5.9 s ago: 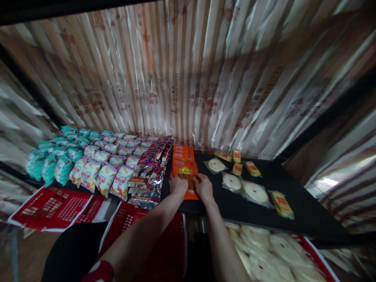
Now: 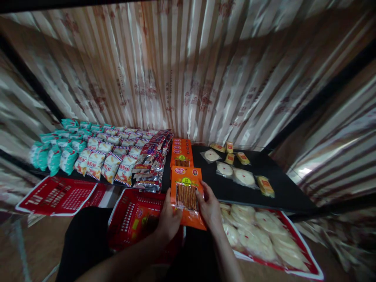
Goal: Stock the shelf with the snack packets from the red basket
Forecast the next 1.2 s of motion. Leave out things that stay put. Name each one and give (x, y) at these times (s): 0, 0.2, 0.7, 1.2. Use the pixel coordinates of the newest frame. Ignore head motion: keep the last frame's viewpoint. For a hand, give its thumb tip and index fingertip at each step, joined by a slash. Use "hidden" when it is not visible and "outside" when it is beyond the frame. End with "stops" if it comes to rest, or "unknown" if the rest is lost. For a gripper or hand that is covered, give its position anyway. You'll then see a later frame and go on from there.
orange snack stick packet: (187, 196) (186, 185) (184, 172) (183, 172)
left hand: (180, 209)/(171, 190) (179, 196)/(177, 183) (180, 179)/(175, 171) (181, 179)/(176, 172)
right hand: (198, 191)/(200, 182) (196, 180)/(195, 175) (193, 168)/(191, 165) (192, 168)/(191, 165)

